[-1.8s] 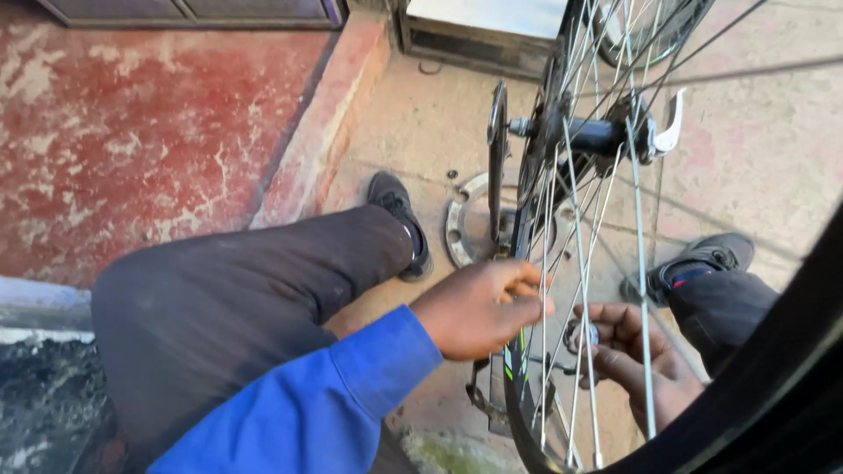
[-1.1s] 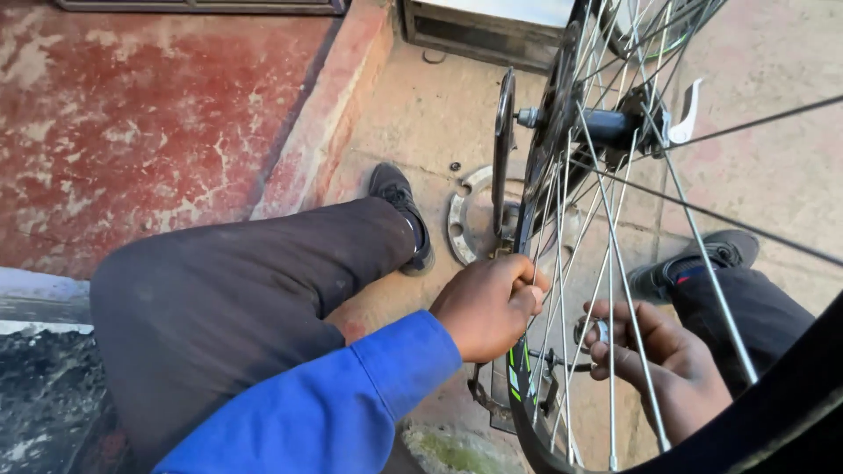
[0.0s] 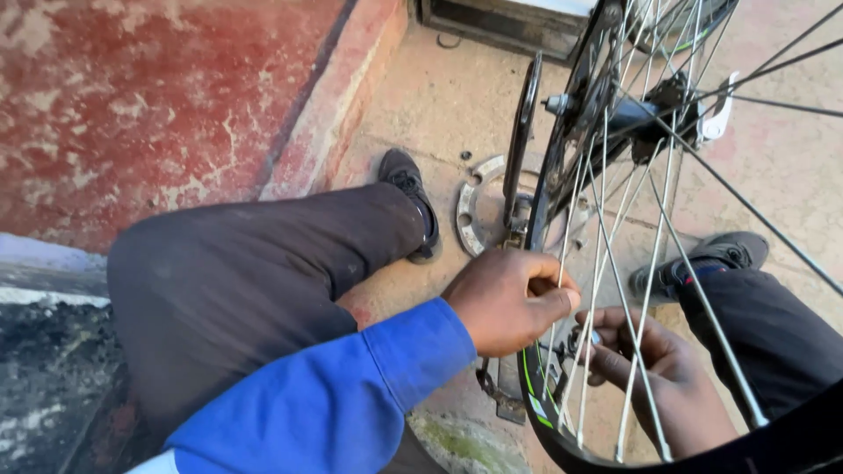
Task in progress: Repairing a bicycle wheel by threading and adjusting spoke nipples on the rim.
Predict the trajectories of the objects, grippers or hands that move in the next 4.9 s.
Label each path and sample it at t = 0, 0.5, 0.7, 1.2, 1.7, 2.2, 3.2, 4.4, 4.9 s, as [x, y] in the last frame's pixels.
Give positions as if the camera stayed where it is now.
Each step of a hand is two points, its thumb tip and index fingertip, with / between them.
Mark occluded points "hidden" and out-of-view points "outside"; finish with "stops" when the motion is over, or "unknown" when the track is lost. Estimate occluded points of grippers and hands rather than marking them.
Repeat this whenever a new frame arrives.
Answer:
small round metal spoke wrench: [586, 342] [581, 353] [590, 348] [590, 348] [588, 350] [594, 352] [588, 352] [592, 346] [565, 349]
left hand: [568, 301]/[566, 302] [606, 296]/[581, 319] [612, 279]/[582, 316] [588, 236]/[598, 211] [590, 279]/[569, 236] [581, 281]/[566, 247] [559, 271]/[555, 243] [561, 279]/[555, 246] [568, 284]/[557, 254]
right hand: [594, 355]/[587, 324] [590, 359]/[583, 342] [591, 354]/[585, 331] [600, 352]/[589, 327] [603, 349]/[590, 334] [597, 352]/[588, 337] [596, 350]/[584, 332] [596, 344]/[585, 323] [567, 359]/[561, 338]

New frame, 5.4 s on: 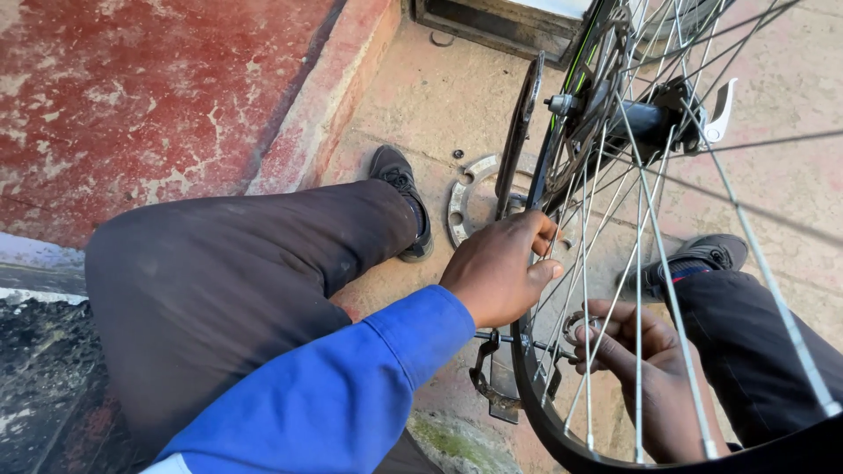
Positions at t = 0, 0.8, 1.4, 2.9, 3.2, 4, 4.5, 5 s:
small round metal spoke wrench: [581, 329] [565, 339] [567, 337] [554, 350] [543, 345] [543, 349] stops
left hand: [549, 268]/[548, 236] [542, 258]/[548, 221] [549, 262]/[543, 249] [574, 280]/[568, 287] [567, 279]/[564, 290] [571, 285]/[569, 289] [557, 249]/[544, 258] [553, 270]/[552, 260]
right hand: [589, 334]/[586, 309] [580, 347]/[573, 318] [582, 341]/[574, 315] [558, 369]/[560, 339] [547, 361]/[547, 350] [527, 370]/[533, 363] [540, 370]/[531, 351] [543, 374]/[543, 345]

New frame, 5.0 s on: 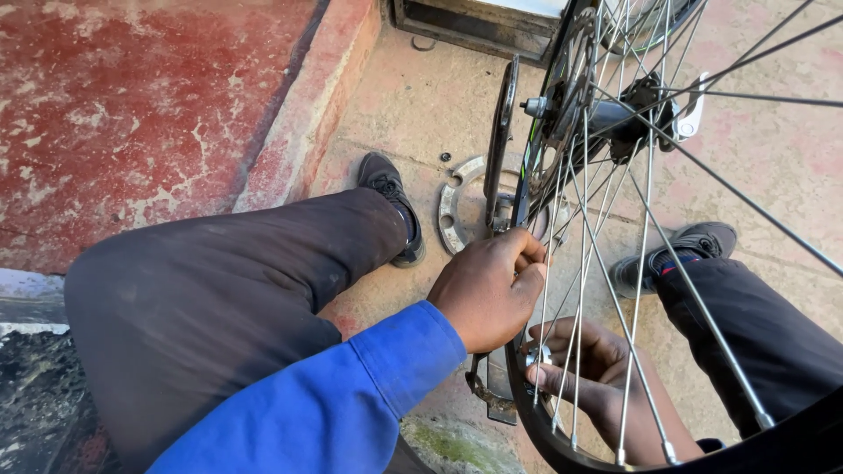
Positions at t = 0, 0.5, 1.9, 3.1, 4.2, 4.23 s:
small round metal spoke wrench: [537, 355] [557, 339] [614, 312] [613, 292] [609, 286] [609, 285]
left hand: [537, 274]/[537, 264] [534, 273]/[536, 272] [550, 246]/[529, 266] [495, 313]/[482, 325] [494, 321]/[489, 334] [494, 321]/[489, 335]
right hand: [535, 378]/[535, 348] [539, 355]/[549, 334] [604, 315]/[602, 304] [627, 314]/[609, 277] [602, 303]/[609, 270] [602, 301]/[609, 271]

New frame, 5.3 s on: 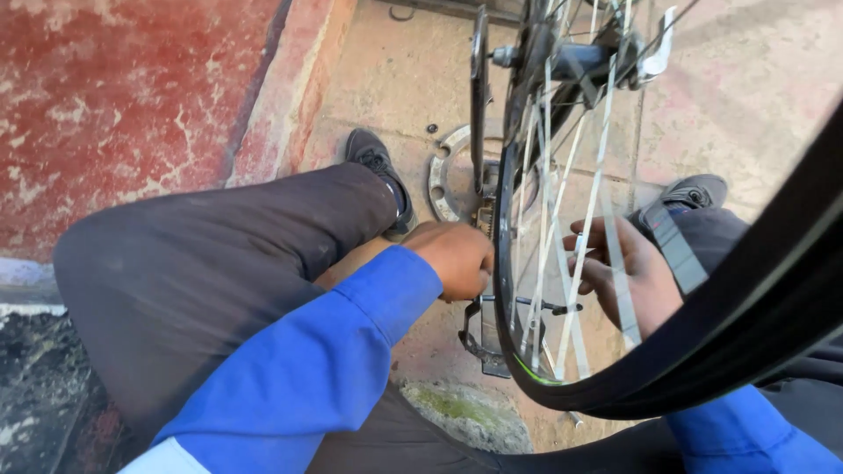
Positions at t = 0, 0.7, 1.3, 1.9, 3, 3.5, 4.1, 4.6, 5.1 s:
left hand: [482, 274]/[479, 287] [492, 202]/[494, 185] [506, 194]/[499, 182] [537, 205]/[533, 205] [539, 184]/[564, 122] [560, 198]/[581, 126] [517, 198]/[515, 195] [524, 189]/[534, 222] [542, 178]/[557, 187]
right hand: [572, 260]/[574, 229] [575, 268]/[571, 238] [568, 270]/[566, 239] [565, 273]/[563, 247] [562, 266]/[558, 243] [561, 271]/[558, 251] [565, 256]/[571, 231] [573, 250]/[572, 221] [572, 262]/[571, 228]

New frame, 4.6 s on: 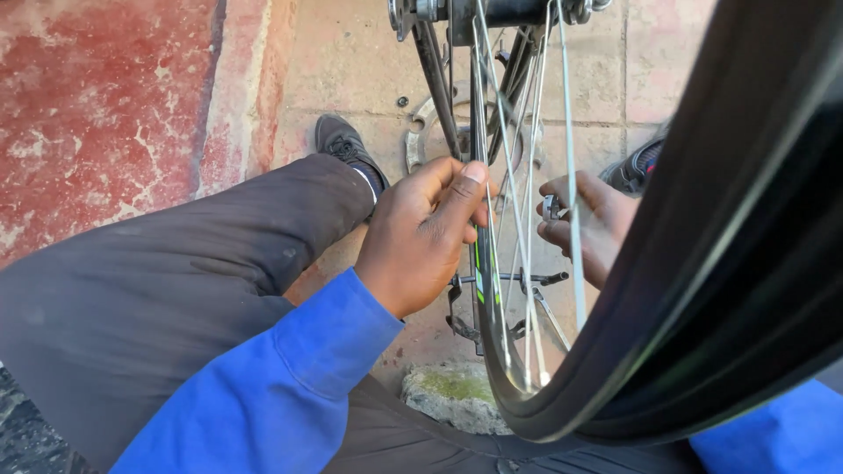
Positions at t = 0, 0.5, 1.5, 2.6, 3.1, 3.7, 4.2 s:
black spoked bicycle wheel: [511, 8] [511, 11] [496, 26] [482, 27] [449, 37] [463, 36] [490, 25]
small round metal spoke wrench: [551, 208] [548, 210] [540, 219] [541, 222] [536, 225] stops
left hand: [473, 168]/[495, 202] [472, 156]/[499, 163] [469, 182]/[460, 200] [484, 203]/[495, 218] [456, 177]/[501, 172] [458, 183]/[489, 186] [481, 203]/[487, 204]
right hand: [551, 224]/[548, 192] [551, 237]/[547, 200] [553, 242]/[541, 221] [544, 245]/[539, 218] [535, 244]/[532, 223] stops

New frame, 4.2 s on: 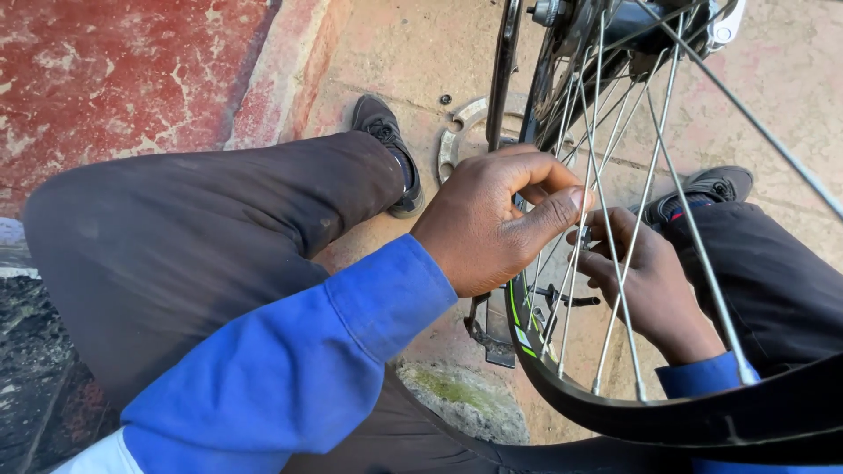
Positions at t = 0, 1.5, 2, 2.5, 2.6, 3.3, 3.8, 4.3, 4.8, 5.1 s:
small round metal spoke wrench: [582, 237] [572, 250] [546, 283] [543, 290] [544, 290] hidden hidden hidden [591, 247] [589, 246]
left hand: [576, 201]/[572, 204] [545, 247]/[552, 241] [560, 255]/[547, 216] [562, 256]/[548, 214] [563, 255]/[551, 214] [558, 257]/[548, 216] [561, 258]/[554, 214] [564, 258]/[552, 214] [551, 241]/[543, 228] [530, 226]/[533, 203]
right hand: [583, 260]/[577, 234] [566, 273]/[564, 250] [543, 310]/[534, 283] [543, 313]/[534, 292] [545, 308]/[539, 292] [521, 315]/[540, 307] [529, 312]/[533, 310] [544, 307]/[538, 306] [577, 262]/[580, 237] [580, 260]/[581, 240]

